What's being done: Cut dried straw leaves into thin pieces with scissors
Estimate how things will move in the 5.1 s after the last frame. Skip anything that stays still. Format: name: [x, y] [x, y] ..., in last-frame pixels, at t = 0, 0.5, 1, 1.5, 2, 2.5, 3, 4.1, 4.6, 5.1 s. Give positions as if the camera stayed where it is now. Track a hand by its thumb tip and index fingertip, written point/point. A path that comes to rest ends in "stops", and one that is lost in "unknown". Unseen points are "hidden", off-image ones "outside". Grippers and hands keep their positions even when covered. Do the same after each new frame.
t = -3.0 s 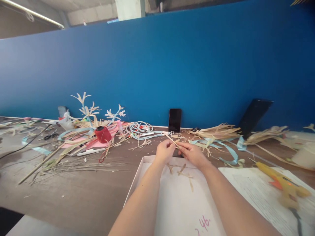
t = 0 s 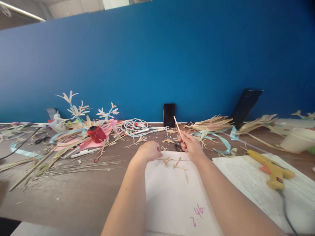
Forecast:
thin wooden stick: [178, 128] [176, 128] [176, 128] [176, 128] [176, 129] [178, 126] [179, 127] [182, 128] [169, 136] [164, 137]
small dried straw leaf piece: [177, 163] [177, 163] [177, 163] [177, 163] [176, 162] [174, 141] [174, 143] [175, 140] [168, 136] [167, 138]
left hand: [161, 156]/[161, 156] [173, 167]/[178, 168] [171, 167]/[173, 169] [164, 161]/[168, 159] [170, 168]/[171, 167] [171, 148]/[171, 149] [172, 147]/[172, 147] [171, 141]/[171, 142] [166, 138]/[169, 138] [166, 141]/[167, 143]
right hand: [180, 135]/[179, 130] [179, 135]/[176, 132] [179, 135]/[176, 133] [179, 135]/[176, 133] [178, 135]/[176, 134] [179, 135]/[176, 132] [176, 137]/[175, 132] [181, 133]/[178, 129] [174, 140]/[172, 133] [171, 142]/[166, 137]

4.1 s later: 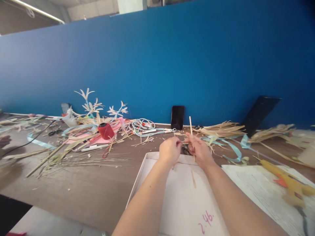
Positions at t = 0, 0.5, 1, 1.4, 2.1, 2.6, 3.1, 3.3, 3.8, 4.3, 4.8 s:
thin wooden stick: [191, 131] [178, 138] [173, 139] [193, 128] [174, 136] [189, 129] [176, 138] [176, 138] [171, 136] [174, 134] [191, 129]
small dried straw leaf piece: [184, 143] [176, 138] [176, 140] [174, 137] [177, 138] [176, 135] [178, 138] [177, 137] [173, 139] [175, 137] [178, 137]
left hand: [180, 143]/[180, 144] [175, 140]/[177, 140] [174, 143]/[175, 145] [174, 140]/[176, 142] [177, 141]/[177, 144] [175, 138]/[174, 143] [176, 139]/[176, 143] [176, 139]/[175, 143] [174, 138]/[172, 142] [175, 138]/[174, 143] [175, 140]/[176, 144]
right hand: [191, 137]/[187, 132] [183, 142]/[181, 135] [180, 144]/[174, 139] [194, 136]/[194, 130] [181, 142]/[176, 138] [192, 136]/[189, 132] [182, 143]/[177, 138] [182, 143]/[176, 136] [183, 146]/[174, 135] [183, 144]/[176, 135] [196, 138]/[193, 130]

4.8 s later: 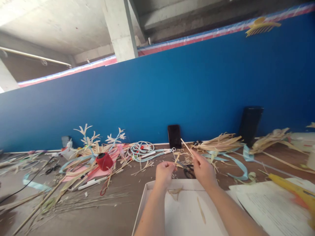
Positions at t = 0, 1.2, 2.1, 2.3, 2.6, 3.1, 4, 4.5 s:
thin wooden stick: [188, 148] [184, 152] [184, 152] [184, 152] [185, 152] [185, 147] [179, 158] [175, 161]
narrow dried straw leaf strip: [201, 210] [201, 210] hidden hidden hidden [179, 163] [181, 159] [177, 162]
left hand: [174, 163]/[176, 167] [198, 201]/[203, 202] [191, 199]/[192, 195] [191, 196]/[192, 197] [191, 199]/[194, 201] [178, 168]/[178, 169] [178, 163]/[179, 165] [176, 166]/[178, 168]
right hand: [195, 157]/[191, 149] [191, 160]/[187, 155] [191, 160]/[187, 156] [191, 160]/[187, 156] [191, 160]/[187, 156] [189, 157]/[186, 152] [182, 162]/[179, 160] [179, 165]/[175, 162]

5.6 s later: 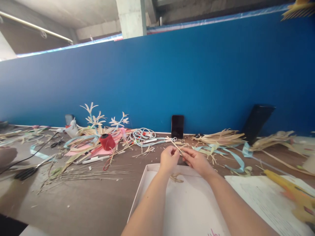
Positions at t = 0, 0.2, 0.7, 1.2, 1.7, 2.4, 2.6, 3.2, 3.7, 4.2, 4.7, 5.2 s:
thin wooden stick: [179, 149] [178, 147] [177, 145] [174, 148] [177, 145] [192, 141] [197, 139] [197, 141] [197, 140] [197, 140] [196, 140] [186, 140]
left hand: [177, 151]/[179, 153] [176, 152]/[176, 155] [176, 150]/[177, 153] [177, 153]/[177, 156] [176, 150]/[177, 152] [174, 151]/[175, 154] [174, 149]/[176, 150] [182, 153]/[184, 152] [177, 150]/[178, 145] [182, 152]/[182, 154] [183, 153]/[184, 154] [179, 150]/[180, 152]

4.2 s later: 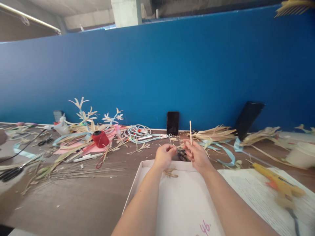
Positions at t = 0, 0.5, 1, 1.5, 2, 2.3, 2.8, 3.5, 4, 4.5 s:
thin wooden stick: [191, 136] [191, 136] [181, 136] [173, 145] [169, 143] [179, 136] [171, 143] [185, 134] [170, 144] [183, 135]
narrow dried straw leaf strip: [179, 146] [179, 147] [176, 141] [178, 143] [173, 144] [177, 145] [175, 142] [174, 141] [171, 147] [172, 140]
right hand: [186, 142]/[184, 141] [184, 143]/[185, 146] [184, 142]/[178, 142] [176, 149]/[173, 143] [180, 151]/[172, 142] [187, 146]/[183, 137] [175, 149]/[172, 143] [188, 143]/[186, 136] [177, 150]/[171, 144] [185, 143]/[184, 136]

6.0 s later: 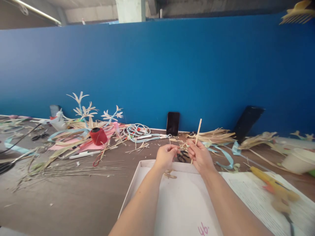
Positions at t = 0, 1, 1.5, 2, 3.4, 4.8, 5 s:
thin wooden stick: [198, 133] [191, 134] [189, 135] [194, 135] [173, 141] [169, 141] [184, 134]
narrow dried straw leaf strip: [182, 145] [180, 143] [181, 146] [183, 146] [175, 143] [172, 144] [174, 141]
left hand: [178, 148]/[180, 149] [179, 148]/[177, 149] [181, 150]/[180, 150] [182, 152]/[181, 150] [175, 147]/[175, 150] [172, 148]/[170, 152] [172, 148]/[172, 151]
right hand: [189, 141]/[188, 141] [186, 143]/[184, 138] [185, 143]/[184, 147] [184, 143]/[185, 147] [178, 148]/[174, 144] [181, 150]/[174, 142] [188, 144]/[187, 137]

